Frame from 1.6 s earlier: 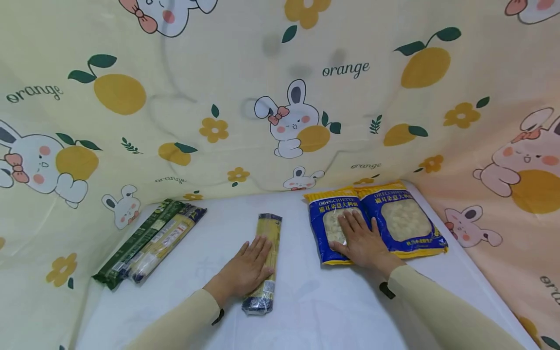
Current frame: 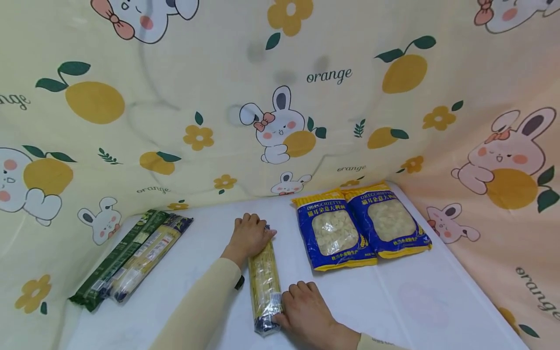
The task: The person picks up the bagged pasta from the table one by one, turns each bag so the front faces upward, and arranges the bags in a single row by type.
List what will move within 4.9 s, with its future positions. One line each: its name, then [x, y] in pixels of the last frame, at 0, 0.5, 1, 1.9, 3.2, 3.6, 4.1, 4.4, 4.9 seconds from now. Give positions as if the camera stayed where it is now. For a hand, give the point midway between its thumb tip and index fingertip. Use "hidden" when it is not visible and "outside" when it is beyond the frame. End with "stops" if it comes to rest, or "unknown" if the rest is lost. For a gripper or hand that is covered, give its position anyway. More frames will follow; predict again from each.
La Sicilia spaghetti pack with navy label: [264, 277] [264, 277] [262, 268] [277, 251] [262, 262] [266, 263] stops
left hand: [274, 227] [270, 226] [265, 212] [269, 203] [252, 213] [259, 212] [272, 258] [279, 279] [282, 277]
right hand: [286, 312] [286, 313] [284, 310] [300, 294] [279, 299] [278, 300] [280, 303] [295, 283] [333, 235]

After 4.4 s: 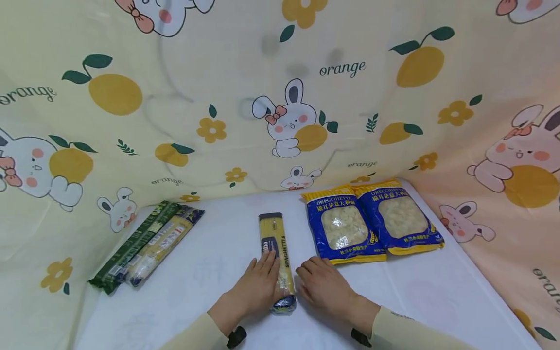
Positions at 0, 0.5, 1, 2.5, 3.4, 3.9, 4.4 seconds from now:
La Sicilia spaghetti pack with navy label: [277, 261] [278, 257] [291, 234] stops
clear spaghetti pack with dark ends: [161, 246] [161, 246] [161, 246] [161, 246] [165, 244] [195, 244] [241, 257]
left hand: [288, 272] [290, 270] [304, 246] [207, 228] [176, 239] [201, 239] [246, 252]
right hand: [303, 276] [342, 230] stops

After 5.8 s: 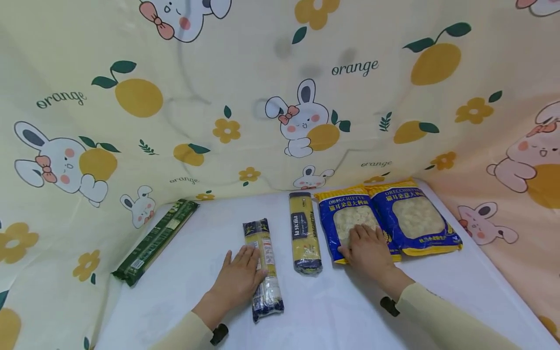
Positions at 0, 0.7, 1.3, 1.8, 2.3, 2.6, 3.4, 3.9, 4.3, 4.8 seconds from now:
clear spaghetti pack with dark ends: [263, 268] [262, 267] [262, 269] [261, 263] [261, 251] [263, 250] [269, 245] [264, 252] stops
left hand: [267, 259] [270, 219] [270, 223] [261, 213] [259, 200] [263, 200] [266, 195] [261, 202] stops
right hand: [350, 239] [276, 302] [277, 301] [281, 297] [283, 291] [284, 290] [282, 290] stops

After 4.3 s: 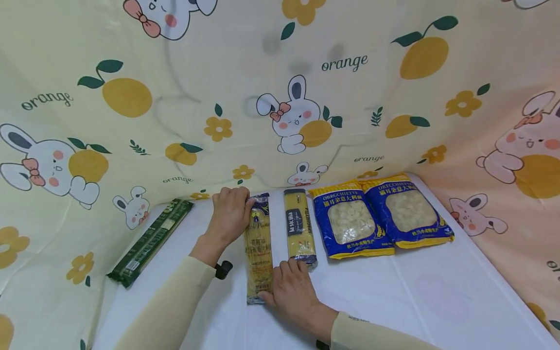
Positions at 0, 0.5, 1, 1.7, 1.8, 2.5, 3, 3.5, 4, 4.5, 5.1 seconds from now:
clear spaghetti pack with dark ends: [259, 250] [259, 249] [259, 248] [260, 254] [260, 254] [271, 232] [283, 230] stops
left hand: [256, 202] [255, 200] [258, 199] [263, 254] [266, 265] [279, 249] [294, 246] unknown
right hand: [275, 286] [274, 285] [275, 284] [328, 242] [339, 233] [348, 224] stops

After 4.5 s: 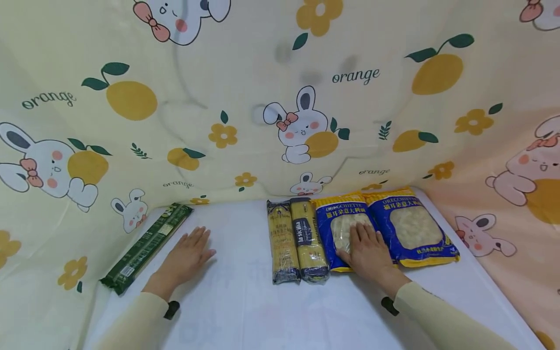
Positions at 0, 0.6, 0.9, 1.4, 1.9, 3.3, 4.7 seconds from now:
green Olivoila spaghetti pack: [147, 247] [147, 245] [155, 245] [198, 259] [236, 280] [251, 285] [249, 286]
left hand: [216, 241] [156, 248] [164, 253] [206, 266] [244, 284] [257, 279] [259, 231]

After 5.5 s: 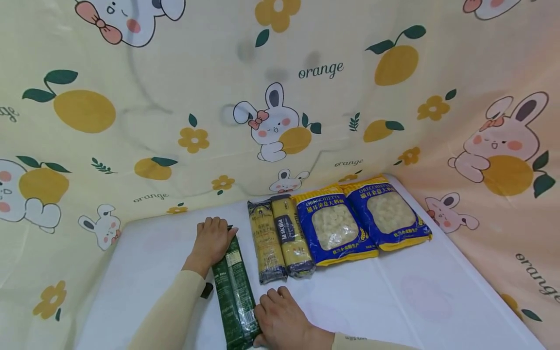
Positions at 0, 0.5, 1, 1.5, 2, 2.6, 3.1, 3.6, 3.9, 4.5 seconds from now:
green Olivoila spaghetti pack: [235, 289] [231, 276] [232, 270] [240, 250] [242, 250] [233, 258] [231, 260] [229, 269] [229, 274] [232, 268]
left hand: [235, 231] [229, 213] [231, 211] [228, 201] [234, 203] [218, 210] [211, 213] [209, 218] [212, 220] [219, 223]
right hand: [262, 331] [260, 314] [255, 306] [267, 286] [263, 291] [256, 288] [256, 281] [250, 291] [246, 292] [259, 271]

